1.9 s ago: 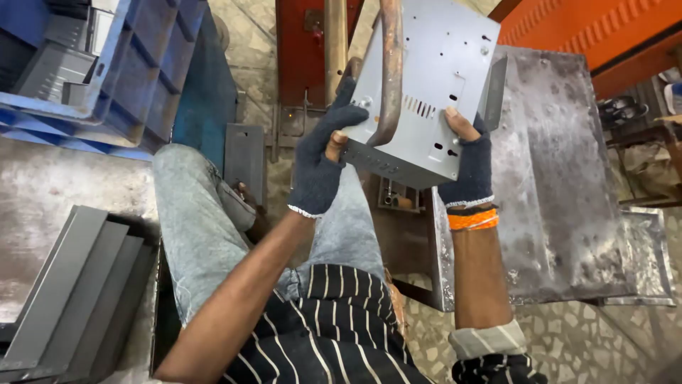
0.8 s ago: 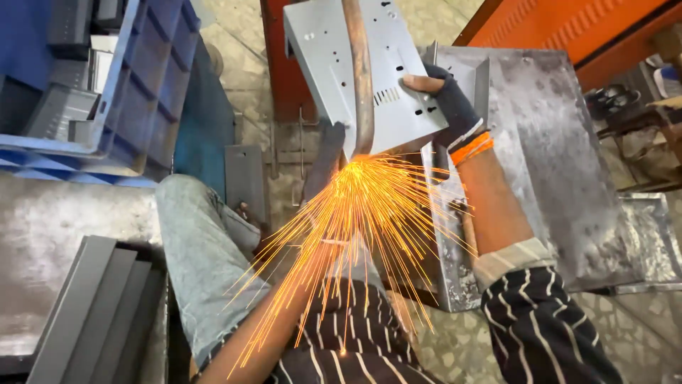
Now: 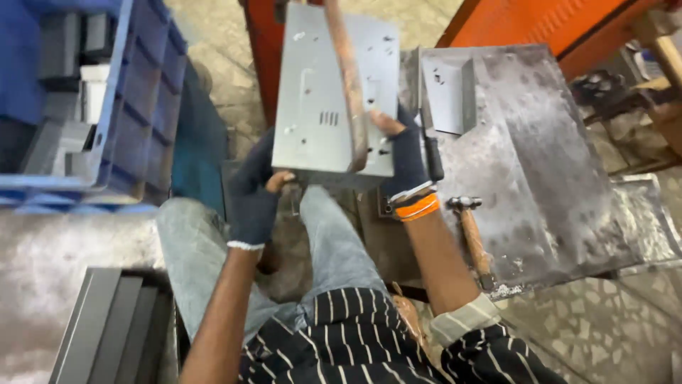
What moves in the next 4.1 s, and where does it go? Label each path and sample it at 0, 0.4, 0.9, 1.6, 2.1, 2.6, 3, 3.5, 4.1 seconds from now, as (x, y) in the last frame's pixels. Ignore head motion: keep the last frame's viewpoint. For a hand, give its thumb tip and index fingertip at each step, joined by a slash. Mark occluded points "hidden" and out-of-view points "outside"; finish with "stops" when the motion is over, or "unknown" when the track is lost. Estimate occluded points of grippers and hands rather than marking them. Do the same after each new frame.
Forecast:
grey folded metal enclosure with vents: (337, 96) (328, 103) (346, 180) (386, 144) (385, 137) (384, 140) (386, 183) (320, 212) (321, 246)
left hand: (286, 170)/(276, 135) (272, 165)/(263, 135) (314, 159)/(281, 131) (336, 174)/(319, 107) (336, 162)/(318, 107) (287, 139)/(325, 125) (233, 167)/(306, 156) (262, 230)/(270, 222) (290, 217)/(288, 241)
right hand: (377, 116)/(374, 95) (379, 125)/(370, 107) (382, 151)/(391, 134) (366, 134)/(383, 152) (372, 134)/(381, 136) (369, 139)/(381, 151) (345, 178)/(364, 199) (393, 211)/(389, 202) (302, 236)/(299, 228)

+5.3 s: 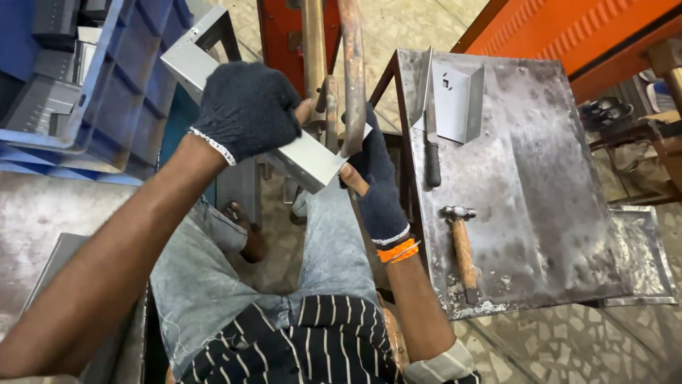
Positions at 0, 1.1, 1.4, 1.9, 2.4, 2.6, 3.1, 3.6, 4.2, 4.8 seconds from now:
grey folded metal enclosure with vents: (272, 123) (276, 108) (281, 106) (289, 119) (281, 125) (277, 169) (380, 261) (575, 241) (564, 246) (564, 246)
flat file with black handle: (430, 123) (430, 123) (430, 123) (430, 123) (430, 123) (430, 123) (430, 123) (430, 123) (443, 130) (368, 181)
left hand: (307, 110)/(289, 109) (320, 96)/(301, 104) (326, 92)/(306, 99) (331, 103)/(310, 111) (328, 126)/(306, 131) (320, 164)/(300, 171) (439, 253)/(403, 269) (441, 289)/(439, 284) (298, 201)/(306, 193) (344, 80)/(354, 64)
right hand: (339, 167)/(369, 113) (374, 138)/(369, 103) (370, 125)/(373, 91) (370, 138)/(374, 108) (373, 162)/(376, 132) (380, 178)/(381, 134) (480, 215)/(439, 228) (527, 238)/(533, 250) (430, 165)/(434, 165) (374, 292)/(382, 230)

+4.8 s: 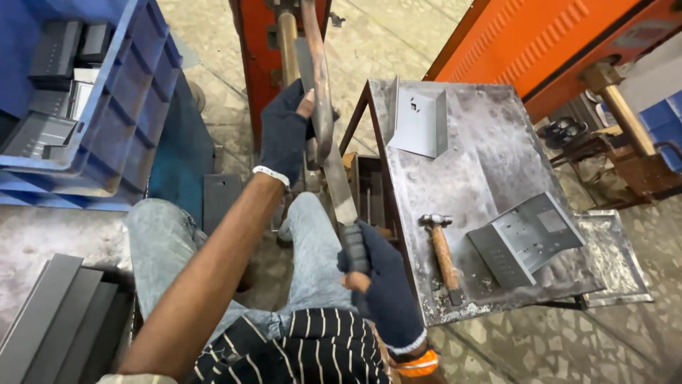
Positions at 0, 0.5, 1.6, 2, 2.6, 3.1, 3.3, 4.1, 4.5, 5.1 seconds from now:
flat file with black handle: (335, 176) (327, 179) (320, 169) (315, 171) (361, 157) (411, 145) (400, 136) hidden hidden hidden
left hand: (309, 92)/(318, 80) (310, 102)/(300, 86) (311, 83)/(330, 90) (310, 80)/(326, 90) (298, 74)/(312, 73) (282, 128)/(291, 131) (233, 129)/(241, 123) outside outside outside
right hand: (347, 279)/(352, 223) (332, 284)/(342, 236) (324, 242)/(312, 243) (320, 234)/(307, 239) (360, 212)/(351, 221) (404, 180)/(413, 173) (400, 168)/(402, 152) (195, 241)/(194, 236) (195, 222)/(195, 219) (80, 244)/(73, 239)

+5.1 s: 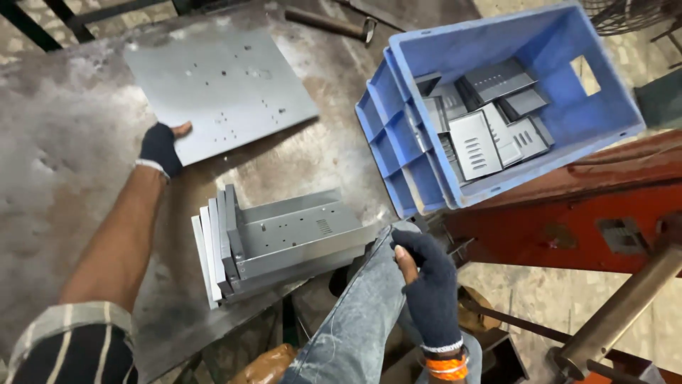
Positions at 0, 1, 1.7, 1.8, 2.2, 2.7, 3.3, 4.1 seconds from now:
large flat metal sheet with holes: (222, 91) (303, 269) (291, 270) (297, 284) (339, 300) (373, 333) (344, 231) (515, 363)
left hand: (190, 124)/(191, 114) (172, 260)/(176, 247) (184, 273)/(180, 270) (192, 281)/(190, 276) (229, 302)/(230, 294) (257, 301)/(261, 298) (257, 248)/(264, 242) (353, 254)/(366, 236)
right hand: (399, 247)/(398, 235) (428, 276)/(418, 246) (408, 272)/(418, 247) (413, 277)/(420, 252) (466, 311)/(453, 295) (503, 370)/(492, 355) outside outside

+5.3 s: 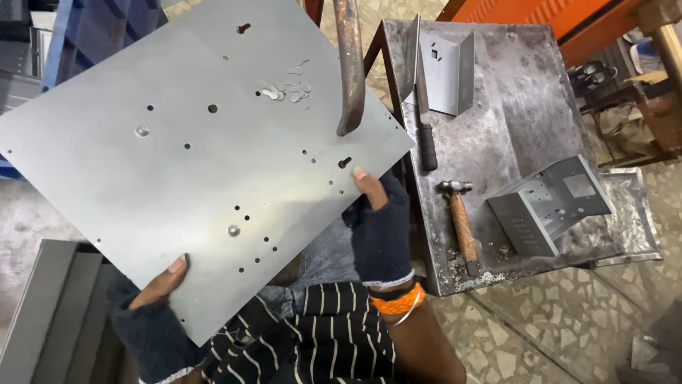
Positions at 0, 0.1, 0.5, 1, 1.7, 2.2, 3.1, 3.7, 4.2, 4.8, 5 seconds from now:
large flat metal sheet with holes: (208, 155) (208, 156) (209, 149) (217, 151) (221, 155) (227, 151) (214, 140) (217, 135) (216, 130) (211, 135) (212, 137)
right hand: (360, 170)/(353, 163) (356, 169)/(346, 165) (352, 156)/(340, 154) (360, 154)/(353, 144) (367, 155)/(352, 153) (362, 149)/(354, 144) (349, 142)/(341, 137) (346, 129)/(340, 122) (344, 124)/(340, 121) (341, 134)/(337, 132) (338, 140)/(335, 128)

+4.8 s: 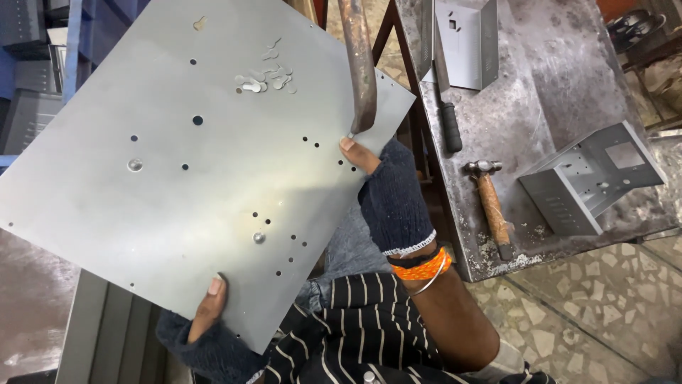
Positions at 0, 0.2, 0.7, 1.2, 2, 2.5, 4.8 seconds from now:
large flat metal sheet with holes: (207, 164) (207, 167) (216, 182) (212, 156) (255, 203) (265, 233) hidden
right hand: (346, 149)/(343, 144) (343, 156)/(341, 141) (354, 165)/(346, 154) (391, 180)/(377, 197) (439, 158)/(422, 158) (381, 143)/(381, 135) (437, 167)/(414, 151)

